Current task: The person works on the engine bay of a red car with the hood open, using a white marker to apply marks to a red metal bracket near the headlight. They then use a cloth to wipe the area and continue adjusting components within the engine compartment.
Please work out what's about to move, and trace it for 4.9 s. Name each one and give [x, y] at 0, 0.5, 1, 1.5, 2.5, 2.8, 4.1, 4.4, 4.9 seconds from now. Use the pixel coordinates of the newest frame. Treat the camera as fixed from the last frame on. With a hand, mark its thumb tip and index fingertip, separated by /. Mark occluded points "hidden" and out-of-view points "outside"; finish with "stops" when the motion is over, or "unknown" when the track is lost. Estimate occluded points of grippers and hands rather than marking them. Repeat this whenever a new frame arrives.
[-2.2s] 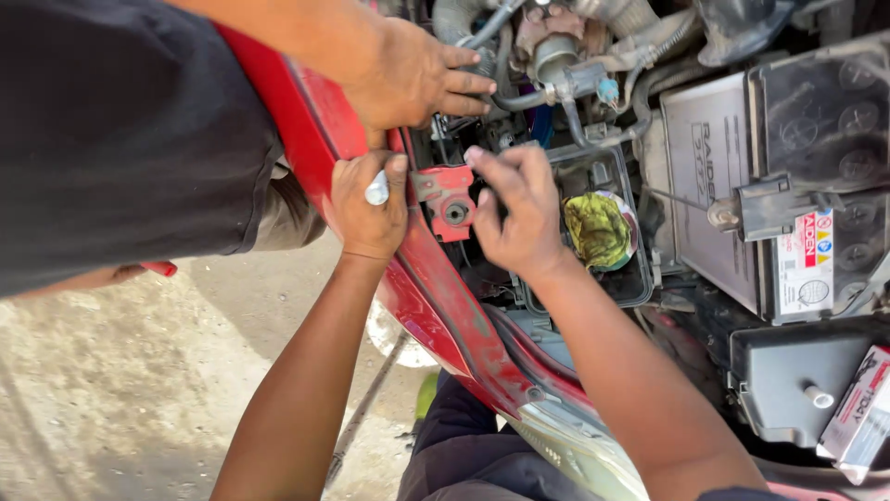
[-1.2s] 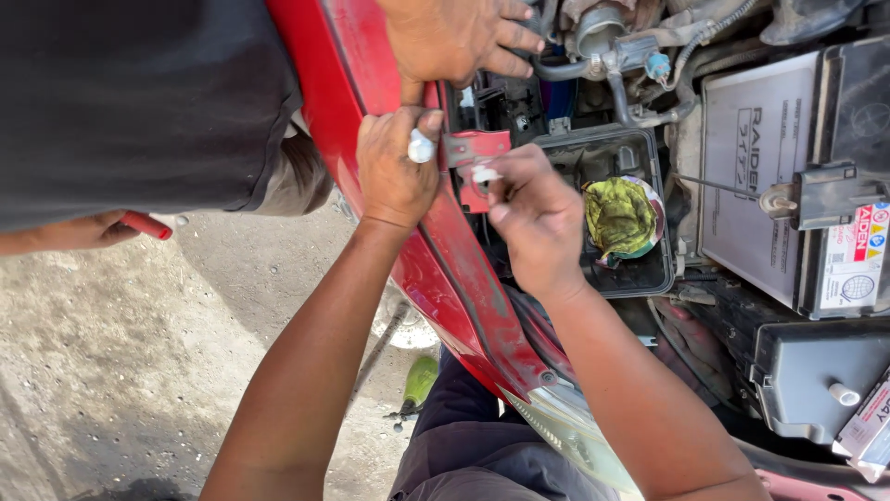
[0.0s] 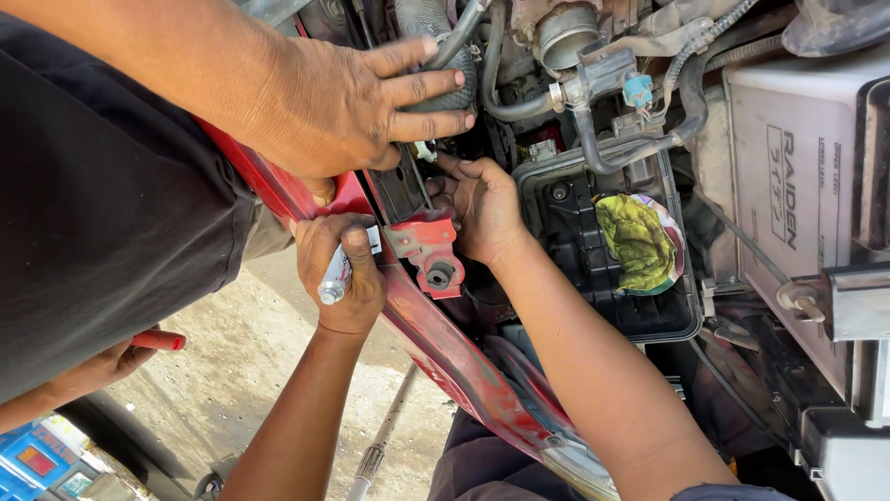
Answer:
right hand: [465, 164]/[430, 155] [466, 151]/[425, 148] [473, 138]/[423, 148] [474, 139]/[430, 149] [471, 139]/[440, 144] [464, 125]/[431, 140] [455, 117]/[452, 161] [453, 133]/[446, 164] [445, 154]/[428, 134]

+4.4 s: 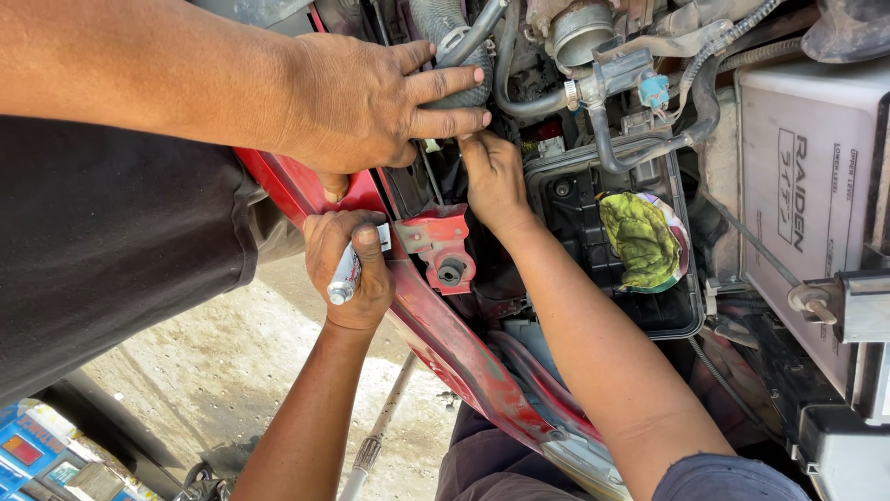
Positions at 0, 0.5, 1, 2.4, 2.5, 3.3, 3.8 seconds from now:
left hand: [364, 228]/[377, 223] [363, 229]/[378, 225] [364, 229]/[378, 225] [360, 239]/[374, 227] [355, 247]/[371, 234] [366, 238]/[370, 236] [374, 228]/[381, 225]
right hand: [467, 129]/[457, 159] [459, 150]/[442, 129] [452, 168]/[437, 134] [501, 204]/[496, 153] [470, 266]/[460, 206] [484, 293]/[475, 252] [473, 217]/[463, 162]

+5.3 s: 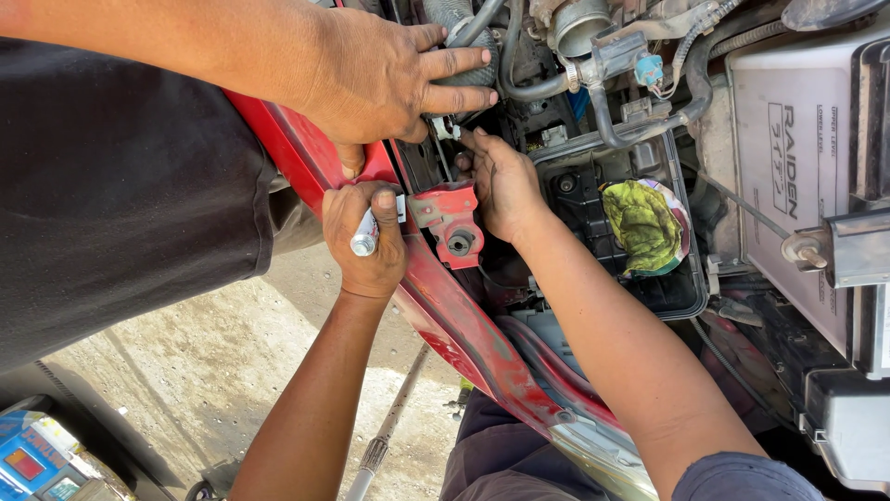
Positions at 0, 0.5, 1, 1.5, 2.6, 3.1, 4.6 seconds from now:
right hand: [478, 129]/[453, 129] [485, 129]/[455, 130] [482, 118]/[455, 124] [481, 116]/[456, 118] [480, 131]/[440, 142] stops

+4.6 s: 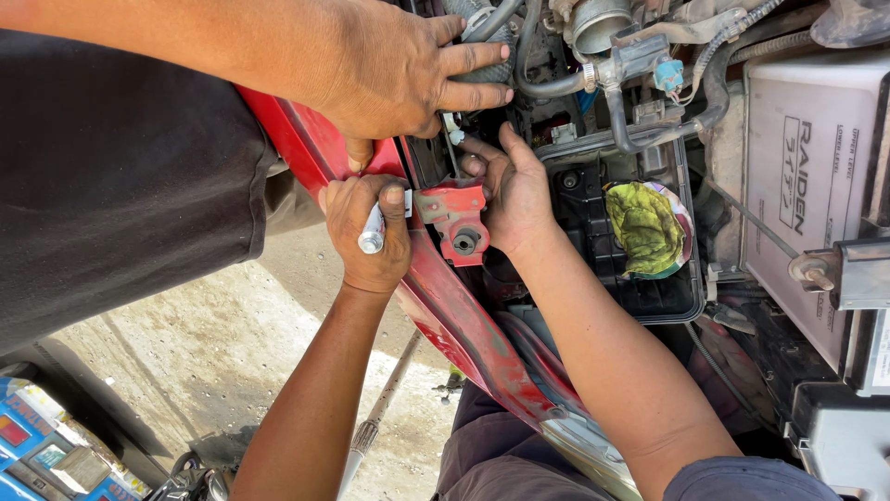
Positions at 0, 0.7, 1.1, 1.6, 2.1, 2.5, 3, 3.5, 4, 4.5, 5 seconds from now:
white sealant tube: [374, 230] [373, 231] [371, 232] [371, 233] [370, 233] [373, 234] [373, 234] [370, 234] [370, 234] [373, 235] [396, 219]
left hand: [393, 190]/[398, 193] [392, 190]/[397, 193] [392, 190]/[397, 194] [391, 191]/[395, 196] [391, 191]/[396, 196] [391, 192]/[396, 195] [389, 194]/[398, 194] [389, 193]/[397, 195] [389, 193]/[398, 194] [383, 208]/[386, 206] [393, 199]/[395, 201]
right hand: [504, 125]/[453, 137] [483, 193]/[464, 135] [468, 196]/[455, 139] [467, 199]/[457, 140] [477, 186]/[464, 127] [471, 170]/[465, 128] [455, 190]/[477, 121] [447, 201]/[464, 141] [463, 191]/[469, 146] [500, 253]/[486, 197] [410, 303]/[367, 269]

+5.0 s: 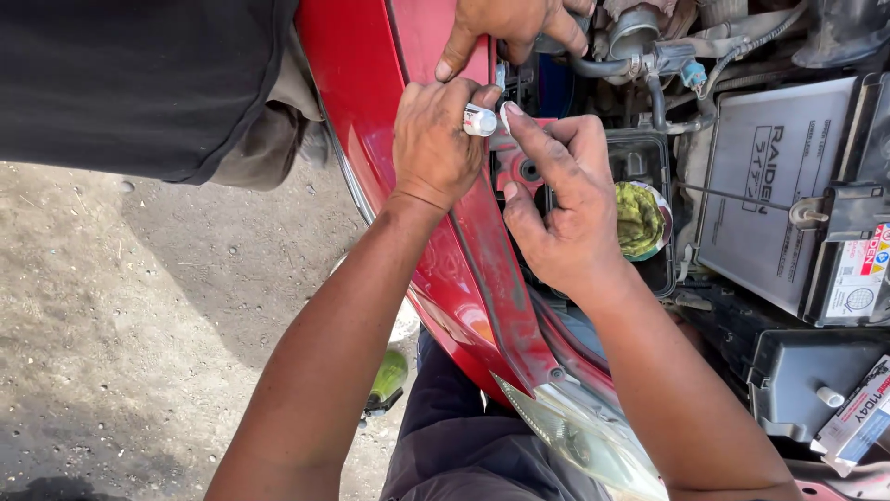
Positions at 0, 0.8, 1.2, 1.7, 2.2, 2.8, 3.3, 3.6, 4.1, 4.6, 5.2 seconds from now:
white sealant tube: [480, 121] [463, 129] [468, 126] [467, 121] [466, 123] [462, 120] [467, 116] [463, 124] stops
right hand: [513, 181]/[512, 115] [584, 135]/[563, 120] [539, 109]/[514, 101] [527, 102]/[500, 94] [544, 117]/[527, 121] [591, 228]/[584, 196] [575, 229]/[574, 198] [536, 148]/[543, 101] [514, 110]/[508, 65] [520, 105]/[519, 66] [484, 148]/[510, 96]

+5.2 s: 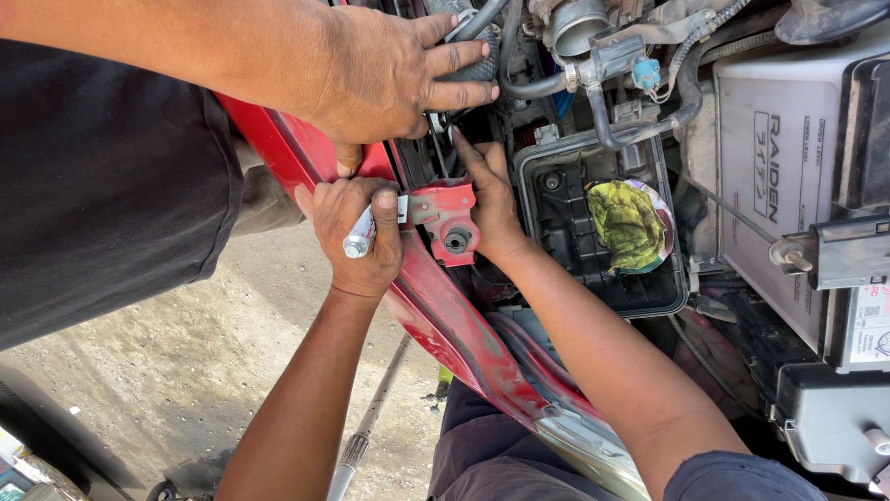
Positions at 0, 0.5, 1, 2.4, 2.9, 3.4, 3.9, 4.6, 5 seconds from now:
white sealant tube: [362, 232] [361, 232] [360, 232] [358, 235] [362, 232] [371, 233] [379, 229] [370, 231] [372, 233]
right hand: [443, 191]/[455, 133] [445, 182]/[446, 123] [460, 170]/[458, 116] [455, 163]/[447, 117] [472, 177]/[462, 132] [398, 296]/[356, 256] [412, 294]/[361, 267] [501, 163]/[489, 139] [475, 124]/[470, 129]

